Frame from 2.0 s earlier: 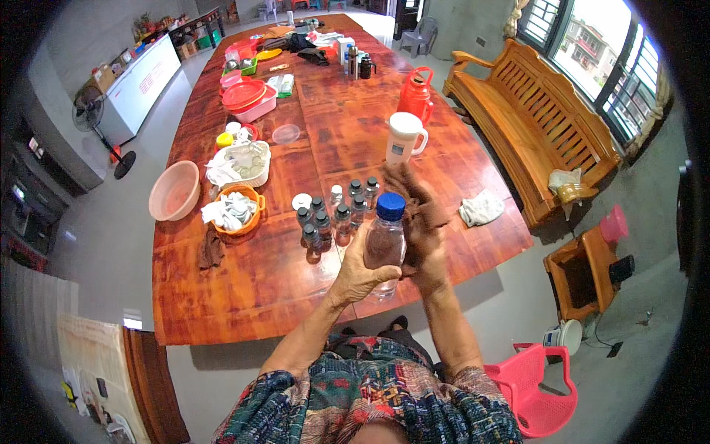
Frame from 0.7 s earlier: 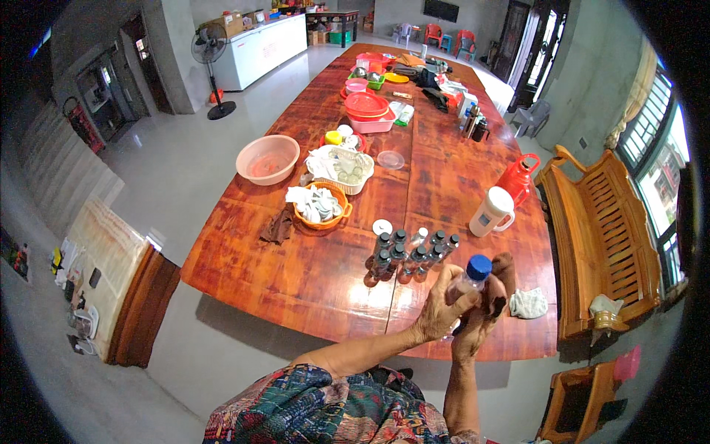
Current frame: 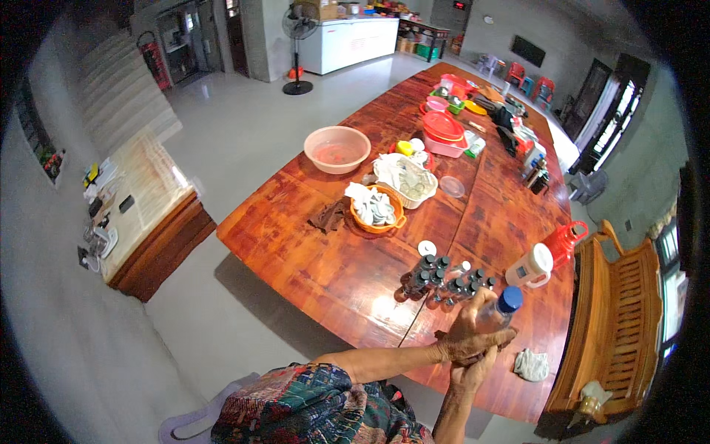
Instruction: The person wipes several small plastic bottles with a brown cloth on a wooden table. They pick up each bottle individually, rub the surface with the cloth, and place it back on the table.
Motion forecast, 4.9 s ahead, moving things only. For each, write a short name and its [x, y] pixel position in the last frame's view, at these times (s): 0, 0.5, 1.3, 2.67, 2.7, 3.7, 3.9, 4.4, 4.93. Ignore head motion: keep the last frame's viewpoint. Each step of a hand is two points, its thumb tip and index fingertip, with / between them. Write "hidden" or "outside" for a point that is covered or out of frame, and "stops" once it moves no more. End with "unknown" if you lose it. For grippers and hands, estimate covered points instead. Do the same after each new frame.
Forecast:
clear bottle with blue cap: [496, 315] [511, 328] [499, 320] [506, 329] [506, 330] [495, 361] [499, 366] [516, 326] [524, 296]
brown cloth: [464, 349] [468, 346] [458, 373] [520, 377] [511, 376] [544, 347] [531, 340] [462, 369] [492, 347]
left hand: [512, 335]/[498, 304] [521, 353]/[510, 309] [512, 333]/[494, 301] [510, 354]/[505, 313] [510, 355]/[505, 316] [483, 387]/[499, 356] [485, 391]/[503, 356] [515, 353]/[518, 320] [525, 315]/[516, 291]
right hand: [499, 336]/[491, 322] [507, 341]/[496, 324] [493, 355]/[487, 342] [511, 394]/[514, 373] [499, 386]/[504, 369] [545, 351]/[549, 339] [532, 352]/[533, 341] [494, 340]/[485, 331] [500, 335]/[495, 334]

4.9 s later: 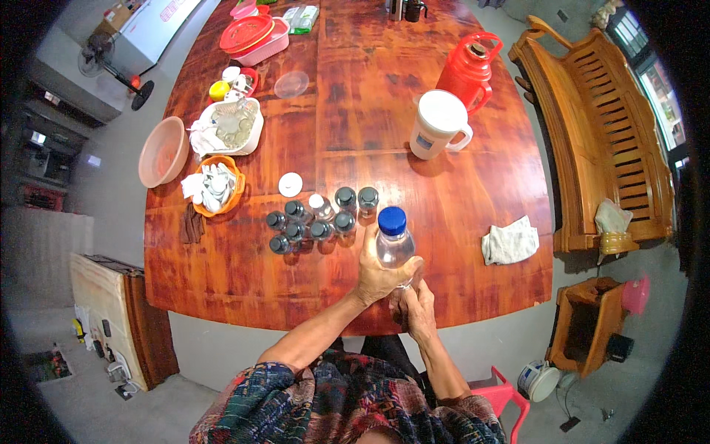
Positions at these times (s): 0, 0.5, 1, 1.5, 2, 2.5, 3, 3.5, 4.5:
clear bottle with blue cap: [394, 244] [382, 147] [396, 166] [396, 171] stops
brown cloth: [401, 304] [427, 249] [425, 272] [424, 276] [429, 281] [455, 246] [397, 283] [327, 325] [312, 351]
clear bottle with black cap: [368, 202] [368, 202] [368, 202] [368, 202] [378, 202] [436, 250] [357, 270] [305, 339] [254, 325]
left hand: [420, 262]/[392, 221] [391, 148]/[376, 136] [402, 174]/[395, 156] [392, 190]/[374, 170] [367, 214]/[370, 195] [419, 265]/[432, 231] [361, 291]/[352, 244] [301, 364]/[298, 294] [223, 340]/[264, 298]
right hand: [405, 284]/[401, 281] [430, 249]/[432, 243] [426, 276]/[430, 270] [424, 281]/[428, 275] [430, 282]/[432, 277] [462, 247]/[458, 233] [391, 294]/[401, 271] [323, 345]/[324, 321] [290, 358]/[326, 346]

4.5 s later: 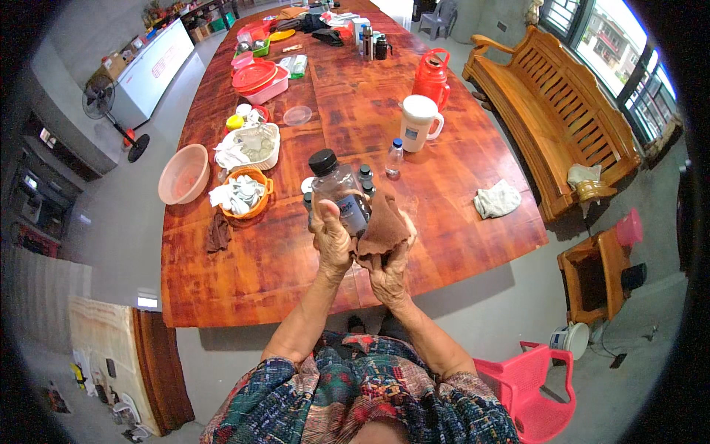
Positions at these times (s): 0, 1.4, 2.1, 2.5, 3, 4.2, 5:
brown cloth: [383, 226] [386, 215] [427, 241] [411, 244] [387, 275] [406, 251] [408, 223]
clear bottle with black cap: [341, 195] [399, 259] [408, 276] [401, 277] [399, 304] [366, 215] [378, 222]
left hand: [318, 206]/[340, 189] [411, 288]/[408, 241] [401, 321]/[424, 256] [394, 305]/[404, 235] [393, 333]/[412, 269] [388, 241]/[385, 216] [401, 254]/[378, 218]
right hand: [363, 248]/[394, 214] [403, 229]/[389, 204] [418, 293]/[424, 237] [402, 283]/[404, 249] [403, 318]/[384, 291] [399, 263]/[398, 241] [408, 227]/[388, 218]

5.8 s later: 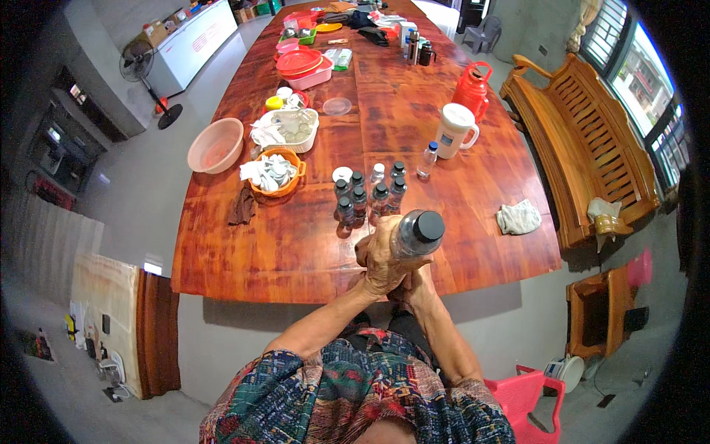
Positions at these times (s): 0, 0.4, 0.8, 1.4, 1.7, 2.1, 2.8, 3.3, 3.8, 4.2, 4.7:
brown cloth: [368, 255] [436, 237] [404, 201] [433, 232] [429, 245] [437, 223] [368, 266] [414, 270] [442, 244] [457, 220] [465, 229]
clear bottle with black cap: [410, 238] [388, 210] [417, 252] [402, 196] [415, 190] [395, 200] [341, 186] [400, 209] [426, 215] [444, 196] [447, 190]
left hand: [433, 261]/[399, 215] [405, 230]/[395, 215] [413, 258]/[425, 240] [410, 213]/[403, 202] [423, 222]/[409, 194] [413, 212]/[396, 169] [318, 174]/[342, 167] [428, 223]/[402, 187] [434, 223]/[422, 198] [440, 207]/[437, 183] [448, 200]/[449, 183]
right hand: [412, 242]/[395, 246] [421, 261]/[421, 243] [445, 201]/[419, 194] [399, 254]/[421, 229] [396, 252]/[415, 232] [430, 226]/[428, 211] [371, 282]/[367, 266] [422, 243]/[409, 233] [438, 241]/[439, 228] [450, 223]/[453, 213] [467, 225]/[465, 221]

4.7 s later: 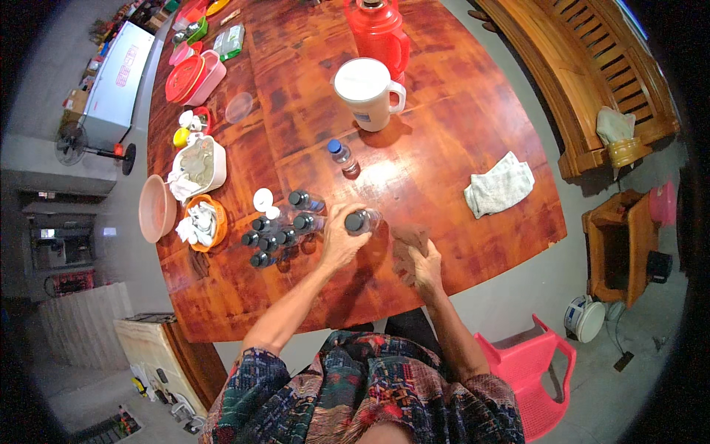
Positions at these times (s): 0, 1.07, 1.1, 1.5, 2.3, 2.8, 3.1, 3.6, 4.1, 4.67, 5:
brown cloth: [409, 250] [430, 250] [428, 251] [423, 254] [330, 258] [312, 311] [292, 370] [229, 372] [225, 370] [278, 359] [285, 383]
clear bottle with black cap: [362, 221] [363, 153] stops
black-capped bottle with blue label: [306, 202] [306, 202] [306, 202] [309, 201] [289, 272] [264, 334] [241, 370] [267, 404] [239, 410] [214, 372] [221, 381]
left hand: [368, 232]/[363, 208] [354, 158]/[363, 132] [349, 158]/[354, 131] [308, 208]/[295, 194] [308, 279]/[303, 255] [267, 349]/[274, 295] [223, 364]/[257, 335] [255, 400]/[257, 350] [242, 420]/[236, 367] [231, 388]/[206, 332] [194, 371]/[217, 337]
right hand: [410, 246]/[409, 235] [431, 250]/[431, 240] [430, 249]/[431, 240] [424, 254]/[425, 244] [321, 283]/[333, 238] [287, 339]/[308, 297] [280, 380]/[285, 367] [241, 389]/[245, 365] [245, 388]/[237, 374] [267, 376]/[278, 359] [270, 384]/[277, 364]

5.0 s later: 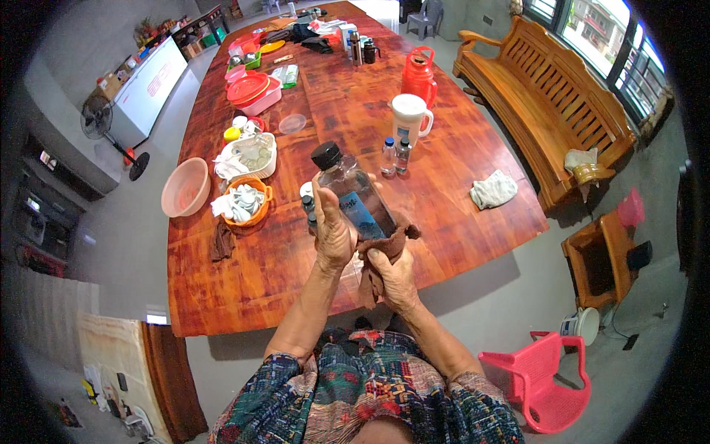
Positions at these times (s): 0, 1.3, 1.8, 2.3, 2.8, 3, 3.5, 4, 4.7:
brown cloth: [384, 253] [402, 144] [422, 153] [411, 156] [417, 250] [407, 200] [426, 172] [415, 166] [358, 262]
black-capped bottle with blue label: [354, 198] [408, 198] [432, 207] [402, 199] [405, 230] [406, 243] [402, 193] [393, 194] [332, 178]
left hand: [319, 195]/[347, 176] [376, 189]/[392, 171] [409, 193]/[424, 188] [423, 215]/[400, 178] [407, 291]/[434, 253] [419, 276]/[431, 233] [420, 222]/[401, 189] [416, 225]/[397, 184] [363, 189]/[336, 171]
right hand: [372, 249]/[375, 236] [410, 173]/[411, 155] [423, 180]/[419, 153] [407, 170]/[407, 152] [439, 260]/[424, 249] [410, 218]/[411, 201] [429, 178]/[424, 167] [411, 164]/[400, 152] [369, 225]/[356, 223]

